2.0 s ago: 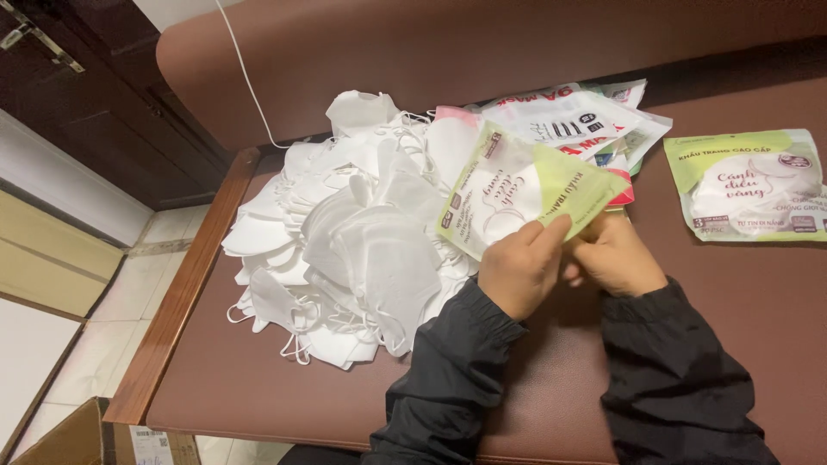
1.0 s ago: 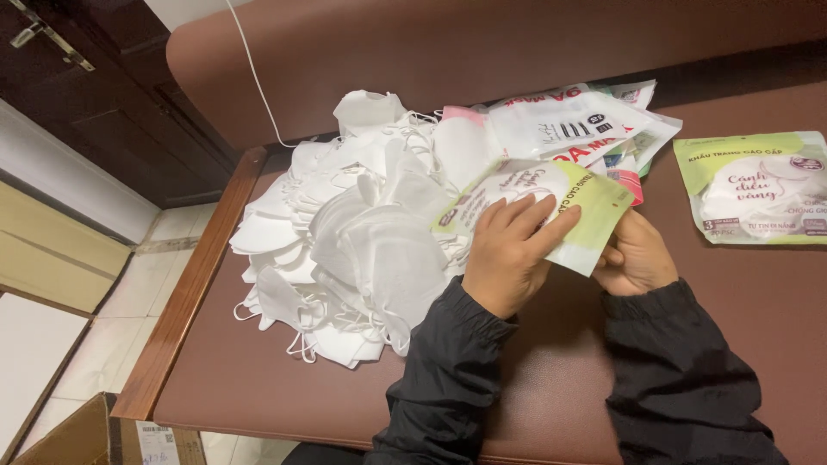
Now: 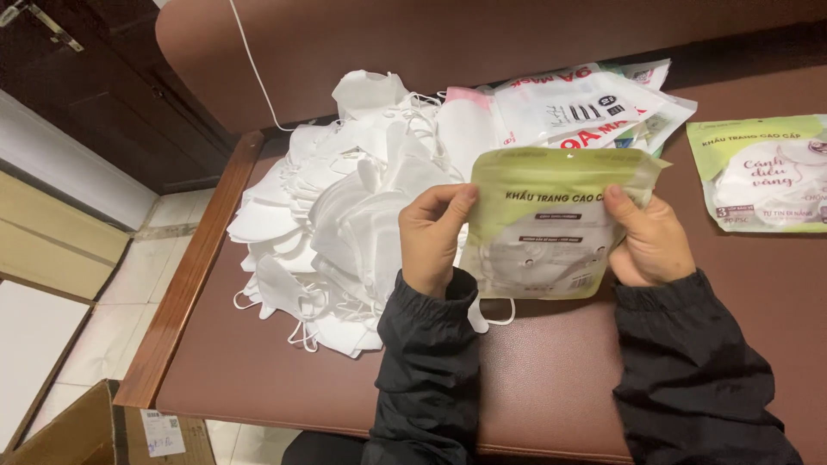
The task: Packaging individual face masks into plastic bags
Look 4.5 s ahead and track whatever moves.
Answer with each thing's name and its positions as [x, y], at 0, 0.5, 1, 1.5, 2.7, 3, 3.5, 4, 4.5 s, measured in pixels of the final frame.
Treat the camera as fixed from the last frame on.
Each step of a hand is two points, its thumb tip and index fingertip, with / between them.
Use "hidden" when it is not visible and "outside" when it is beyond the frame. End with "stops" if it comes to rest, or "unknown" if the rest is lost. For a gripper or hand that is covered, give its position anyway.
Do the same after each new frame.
green plastic mask pouch: [553, 225] [569, 206] [542, 224] [496, 183] [806, 154] [814, 159] [663, 157] stops
left hand: [475, 193]/[476, 192] [489, 210]/[484, 195] [482, 188]/[475, 214] [431, 176]/[442, 177] [447, 180]/[455, 169] [444, 182]/[452, 172] [335, 198]/[343, 187] [364, 191]/[373, 179] [402, 184]/[411, 175]
right hand: [610, 187]/[598, 168] [635, 172]/[624, 154] [614, 183]/[602, 180] [579, 212]/[568, 200] [817, 175]/outside outside [658, 161]/[663, 143] [425, 260]/[428, 235] [430, 269]/[436, 226]

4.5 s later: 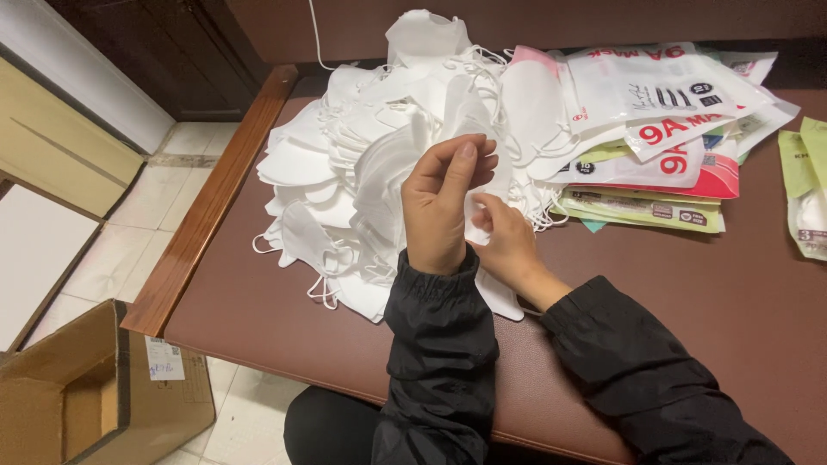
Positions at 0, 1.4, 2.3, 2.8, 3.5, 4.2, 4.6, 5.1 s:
stack of white face masks: hidden [408, 169] [477, 179] [388, 173] [394, 165] [481, 183] [483, 180] [496, 182]
white folded face mask: hidden hidden hidden [489, 172] [499, 176] [494, 186] [507, 181] [507, 185]
left hand: [469, 147]/[478, 139] [375, 165]/[367, 145] [452, 157]/[446, 146] [348, 174]/[339, 155] [362, 167]/[359, 148] [441, 153]/[459, 166] [410, 143]/[426, 160] [459, 148]/[447, 115]
right hand: [461, 244]/[476, 200] [474, 241]/[500, 192] [527, 179]/[525, 178] [476, 221]/[480, 201] [531, 167]/[542, 159] [536, 161]/[544, 140] [570, 153]/[569, 149] [549, 149]/[547, 150]

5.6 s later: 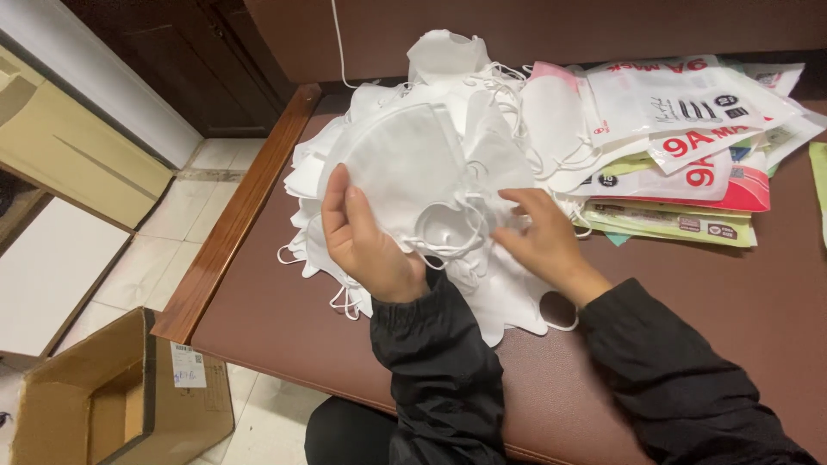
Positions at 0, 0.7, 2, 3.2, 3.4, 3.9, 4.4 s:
stack of white face masks: [394, 168] [451, 180] [462, 178] [474, 188] [516, 195] [528, 203] [512, 207]
white folded face mask: hidden [550, 156] [467, 175] hidden hidden hidden hidden
white folded face mask: hidden hidden hidden [574, 171] [546, 194] [552, 191] [565, 191]
left hand: [355, 191]/[339, 171] [421, 174]/[427, 154] [421, 176]/[400, 147] [460, 165]/[465, 154] [495, 162]/[494, 181] [498, 167]/[507, 169] [485, 164]/[492, 163]
right hand: [493, 229]/[503, 193] [594, 151]/[604, 151] [522, 208]/[534, 178] [632, 131]/[641, 129] [594, 145]/[600, 143] [612, 139]/[619, 138] [618, 138]/[625, 138]

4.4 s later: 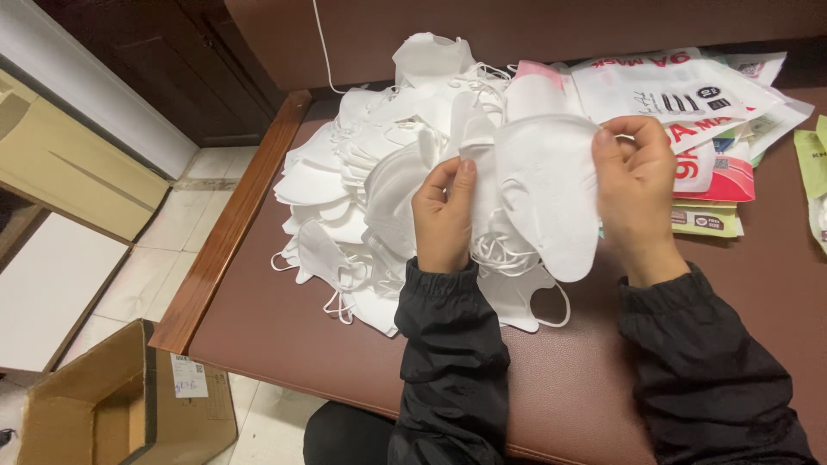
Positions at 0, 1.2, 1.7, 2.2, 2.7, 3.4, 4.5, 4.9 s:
stack of white face masks: [498, 207] [432, 180] [453, 179] [441, 177] [509, 208] [517, 220] [486, 229] [463, 228]
white folded face mask: [550, 189] [440, 178] [460, 179] [443, 176] hidden hidden hidden hidden
white folded face mask: hidden hidden hidden [572, 160] [517, 210] [523, 223] hidden hidden
white folded face mask: hidden hidden hidden [580, 251] [566, 292] [585, 299] [500, 224] [472, 224]
left hand: [469, 164]/[476, 164] [390, 180]/[372, 161] [408, 173]/[399, 157] [401, 176]/[404, 158] [489, 172]/[487, 165] [489, 193]/[491, 187] [450, 208]/[447, 211] [419, 207]/[414, 198]
right hand: [601, 133]/[607, 134] [507, 224]/[510, 208] [489, 224]/[500, 214] [611, 136]/[627, 130] [546, 164]/[555, 160] [584, 288]/[587, 255] [602, 215]/[601, 211] [508, 292]/[517, 251]

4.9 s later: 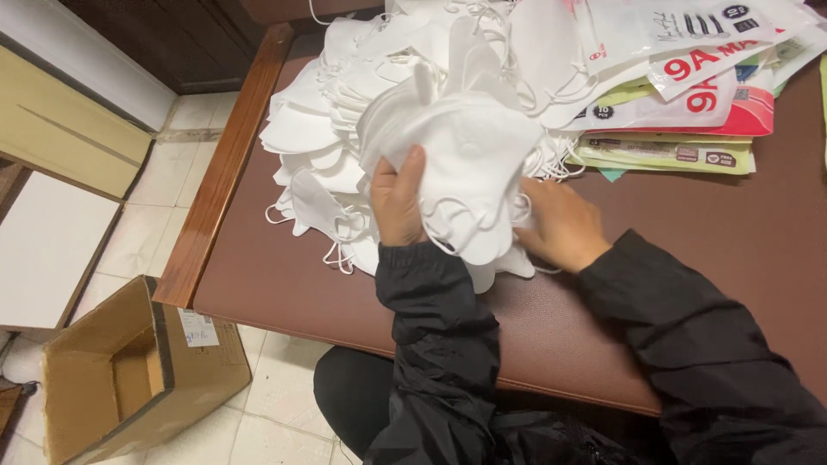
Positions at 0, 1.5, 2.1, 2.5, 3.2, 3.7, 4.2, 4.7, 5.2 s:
stack of white face masks: [465, 168] [541, 191] [574, 171] [576, 165] [583, 180] [564, 178] [537, 175] [543, 177] [544, 179]
left hand: [418, 146]/[413, 137] [511, 155]/[488, 126] [571, 197]/[543, 131] [573, 194]/[545, 127] [567, 206]/[538, 121] [585, 197]/[565, 142] [507, 127]/[503, 114] [515, 133]/[527, 121] [522, 132]/[536, 122]
right hand: [510, 234]/[520, 192] [568, 178]/[582, 138] [575, 201]/[596, 155] [575, 191]/[589, 152] [568, 192]/[590, 132] [558, 210]/[568, 147] [605, 161]/[595, 137] [591, 174]/[595, 133] [585, 179]/[580, 162]

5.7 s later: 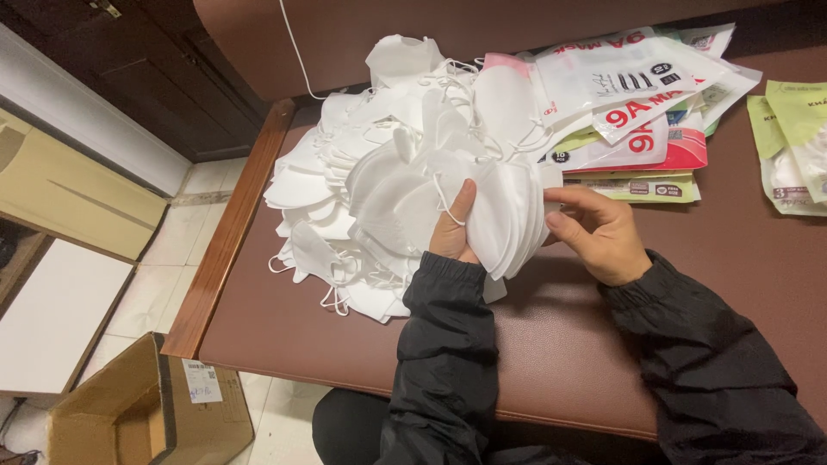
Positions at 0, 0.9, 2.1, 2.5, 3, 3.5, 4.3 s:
right hand: [549, 215]/[544, 192] [550, 229]/[545, 199] [548, 229]/[541, 188] [552, 221]/[543, 198] [544, 224]/[547, 169] [545, 217]/[539, 198] [543, 223]/[539, 195]

